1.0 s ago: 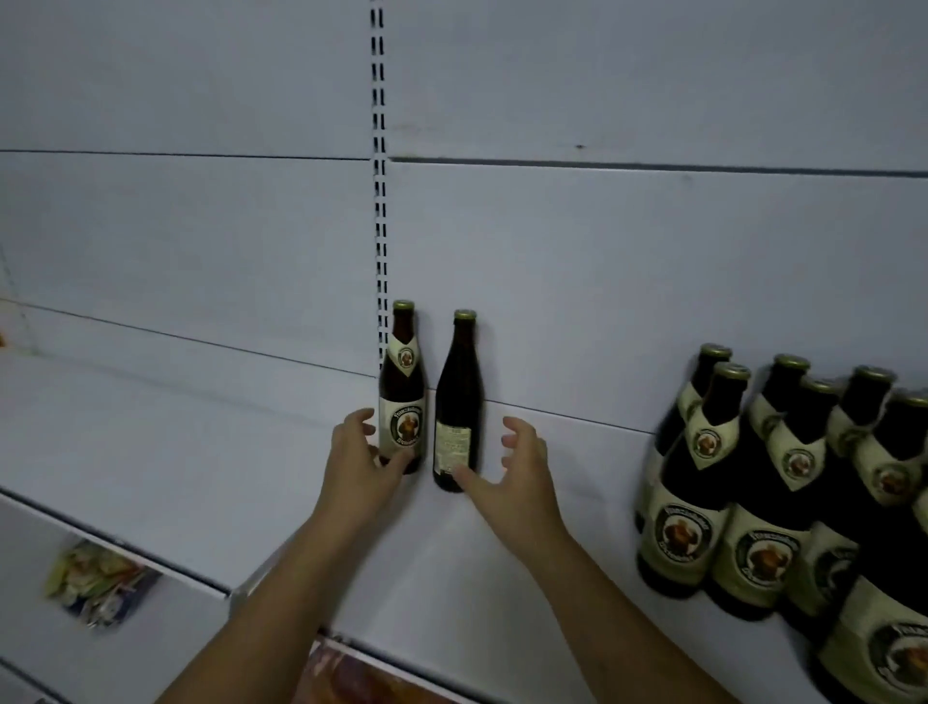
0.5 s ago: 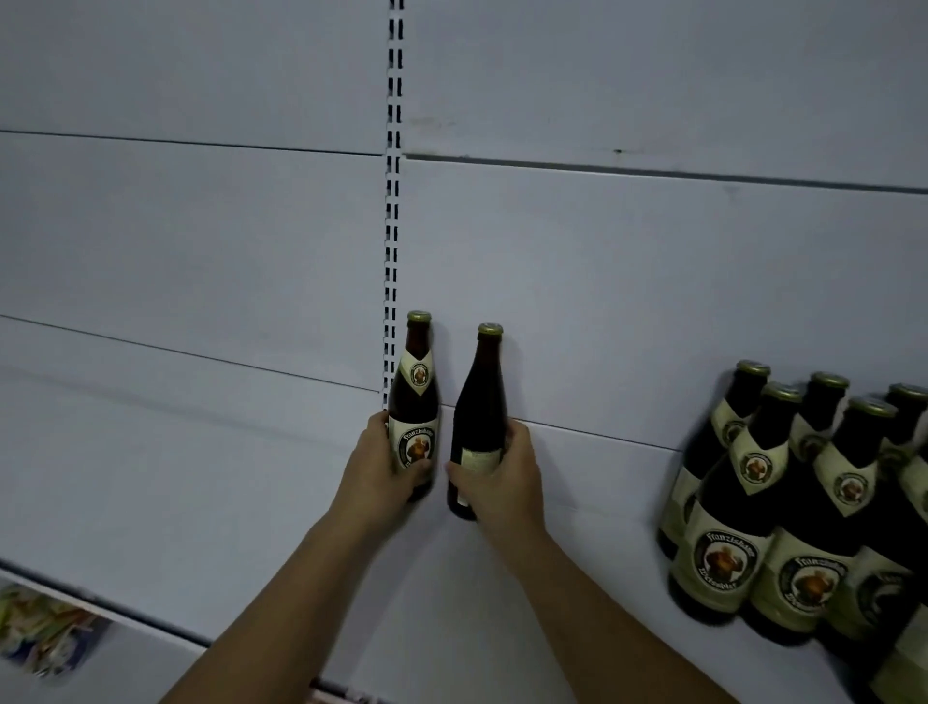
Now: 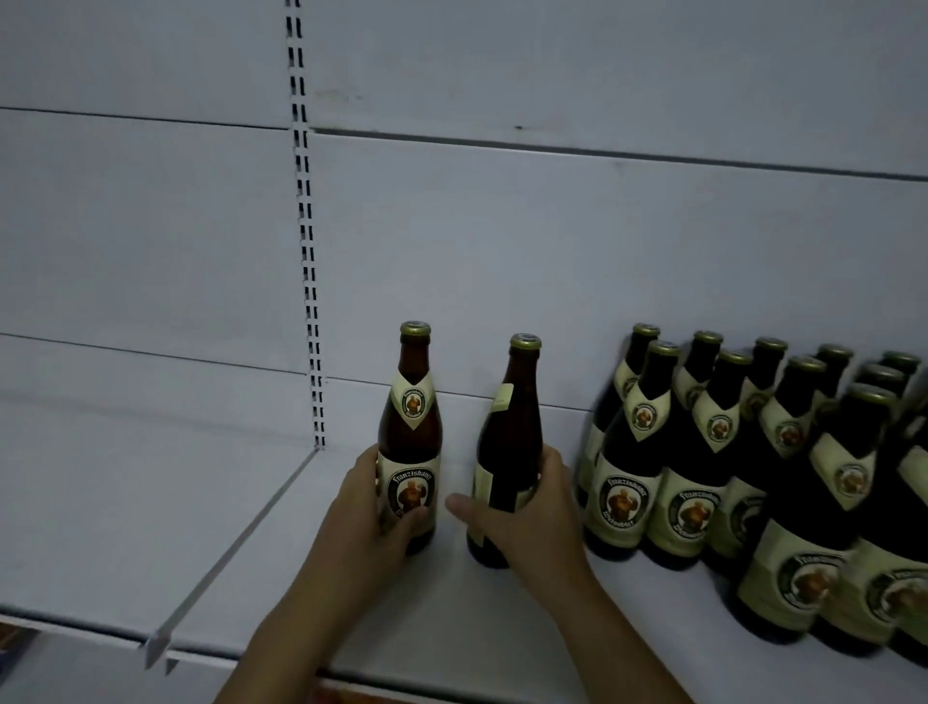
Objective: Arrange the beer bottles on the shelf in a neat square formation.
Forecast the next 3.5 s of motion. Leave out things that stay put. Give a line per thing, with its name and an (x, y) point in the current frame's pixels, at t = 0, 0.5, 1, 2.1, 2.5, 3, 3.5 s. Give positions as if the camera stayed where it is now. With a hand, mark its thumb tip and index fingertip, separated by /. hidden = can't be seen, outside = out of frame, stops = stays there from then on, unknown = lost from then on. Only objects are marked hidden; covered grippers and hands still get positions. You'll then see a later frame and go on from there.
brown beer bottle with cream label: (410, 443) (461, 467) (515, 480) (670, 508) (671, 502) (664, 495) (672, 495)
brown beer bottle with cream label: (509, 454) (586, 493) (649, 504) (750, 519) (740, 510) stops
left hand: (423, 509)/(399, 448) (474, 543)/(452, 468) (523, 565)/(492, 479) (665, 599)/(652, 507) (671, 589)/(643, 487) (678, 586)/(626, 485) (711, 594)/(632, 475)
right hand: (452, 504)/(511, 447) (565, 561)/(602, 474) (618, 568)/(676, 488) (741, 591)/(834, 520) (726, 595)/(754, 581) (760, 603)/(774, 589) (825, 615)/(830, 610)

